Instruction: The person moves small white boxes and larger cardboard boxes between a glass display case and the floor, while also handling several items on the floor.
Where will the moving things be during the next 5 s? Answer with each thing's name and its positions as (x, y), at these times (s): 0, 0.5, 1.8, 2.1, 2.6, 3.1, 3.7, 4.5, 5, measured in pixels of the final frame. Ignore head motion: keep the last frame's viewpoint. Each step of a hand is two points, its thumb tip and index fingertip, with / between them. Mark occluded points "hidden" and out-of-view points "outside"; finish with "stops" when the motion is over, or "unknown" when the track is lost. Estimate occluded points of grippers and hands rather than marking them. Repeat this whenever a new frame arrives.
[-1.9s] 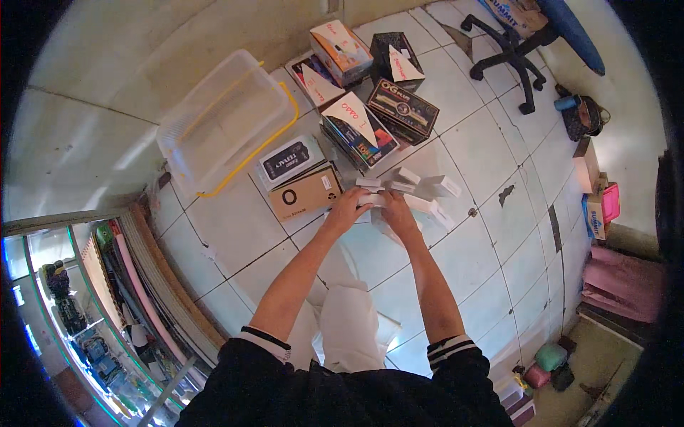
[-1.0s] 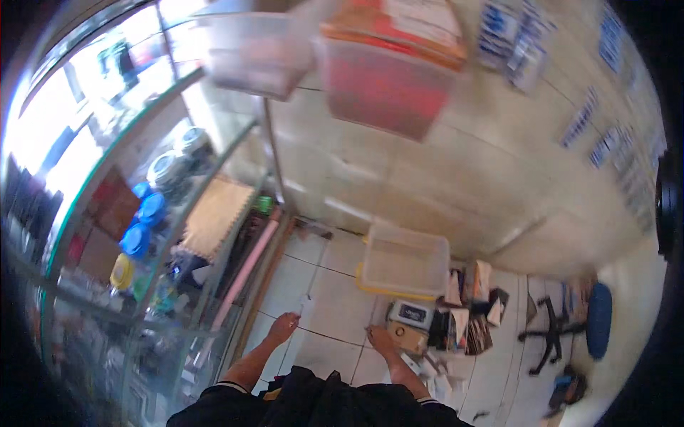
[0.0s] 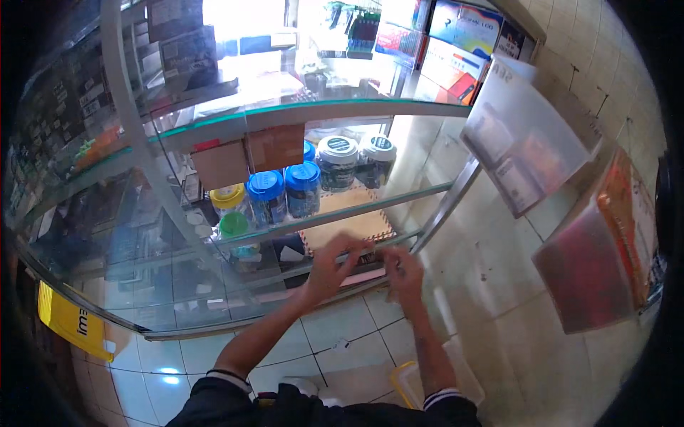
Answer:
small white box: hidden (343, 102) (363, 110) (377, 123) (394, 186) (396, 271) (460, 407) outside outside
left hand: (361, 250)/(364, 244) (358, 114)/(354, 100) (351, 113)/(356, 98) (360, 125)/(368, 110) (377, 190)/(380, 173) (381, 273)/(389, 236) (437, 402)/(462, 386) outside outside
right hand: (388, 257)/(385, 252) (378, 127)/(377, 117) (365, 114)/(367, 98) (381, 126)/(383, 112) (404, 192)/(409, 169) (416, 282)/(426, 251) (445, 422)/(472, 409) outside outside

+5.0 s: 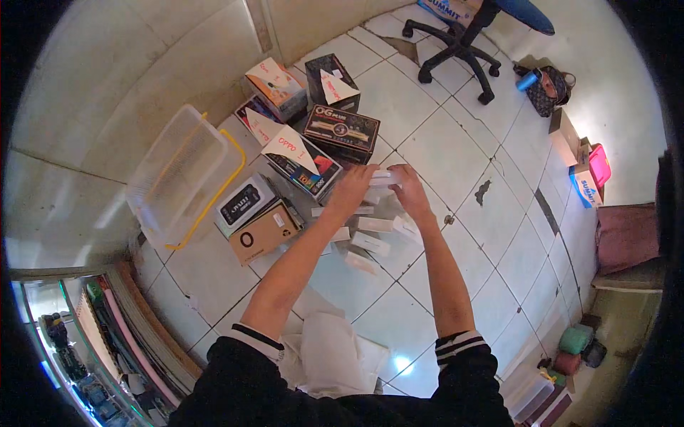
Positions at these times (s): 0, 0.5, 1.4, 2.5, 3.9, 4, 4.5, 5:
left hand: (367, 189)/(374, 169) (363, 176)/(369, 165) (217, 267)/(214, 255) (194, 363)/(192, 359) unknown
right hand: (392, 187)/(390, 171) (386, 181)/(385, 164) (260, 252)/(254, 239) (190, 278)/(192, 278) unknown

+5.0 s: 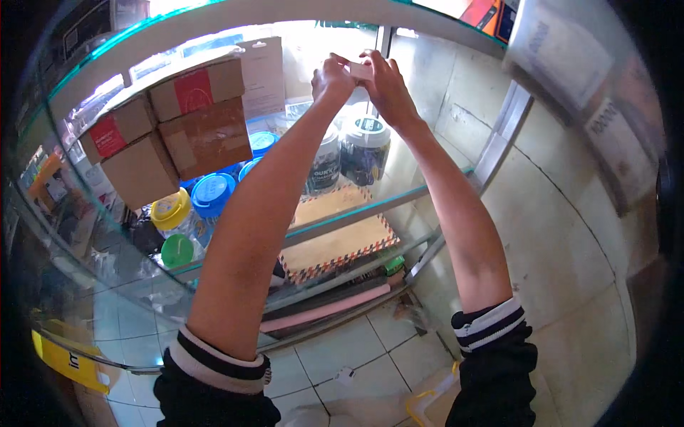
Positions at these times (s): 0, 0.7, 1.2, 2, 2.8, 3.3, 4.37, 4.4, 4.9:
small white box: (360, 72) (400, 222) (473, 398) hidden outside outside hidden hidden hidden
left hand: (356, 79)/(345, 65) (364, 258)/(348, 193) (433, 409)/(459, 360) unknown
right hand: (364, 79)/(365, 59) (418, 264)/(439, 197) outside/(523, 392) unknown

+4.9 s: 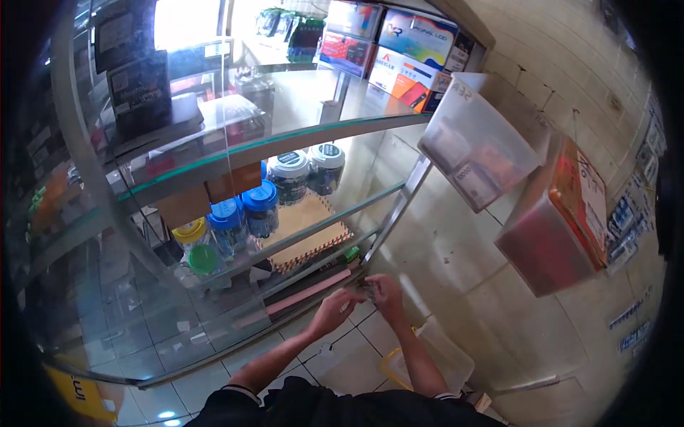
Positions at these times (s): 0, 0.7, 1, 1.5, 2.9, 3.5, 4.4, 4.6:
small white box: hidden (335, 114) (336, 116) (328, 112) (367, 230) (417, 321) outside outside
left hand: (355, 304)/(360, 300) (331, 127)/(324, 116) (330, 129)/(325, 102) (321, 122)/(323, 102) (359, 240)/(356, 218) (400, 327)/(412, 305) outside outside
right hand: (374, 283)/(370, 280) (353, 134)/(351, 126) (332, 130)/(335, 107) (337, 117)/(327, 94) (373, 241)/(376, 217) (414, 336)/(433, 316) outside outside

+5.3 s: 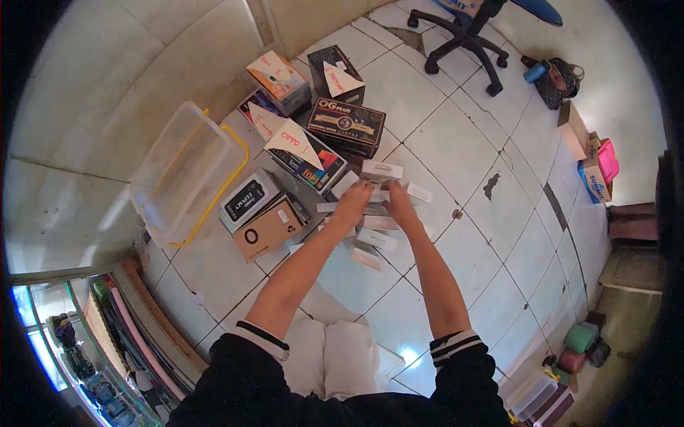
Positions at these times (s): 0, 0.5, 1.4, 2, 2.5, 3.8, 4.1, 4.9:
left hand: (364, 198)/(371, 187) (331, 226)/(330, 219) (252, 382)/(249, 378) (232, 377)/(229, 376) (140, 374)/(135, 372) unknown
right hand: (385, 203)/(385, 188) (382, 217)/(378, 201) (275, 269)/(277, 268) (191, 278)/(194, 281) (124, 327)/(123, 334) unknown

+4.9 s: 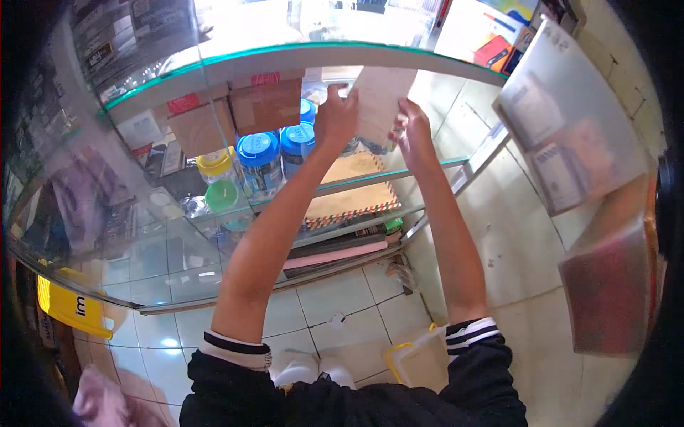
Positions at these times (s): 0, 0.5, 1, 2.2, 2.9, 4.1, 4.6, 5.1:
tall flat white box with hang tab: (379, 104) (407, 226) (463, 349) outside outside hidden hidden hidden
left hand: (353, 91)/(343, 86) (382, 219)/(385, 199) (446, 343)/(459, 320) outside outside (343, 363)/(354, 361) (227, 317)/(229, 315) (250, 301)/(253, 298)
right hand: (400, 100)/(394, 97) (434, 245)/(427, 232) (463, 379)/(478, 360) outside outside (344, 421)/(347, 421) (333, 414)/(334, 410) (363, 358)/(363, 355)

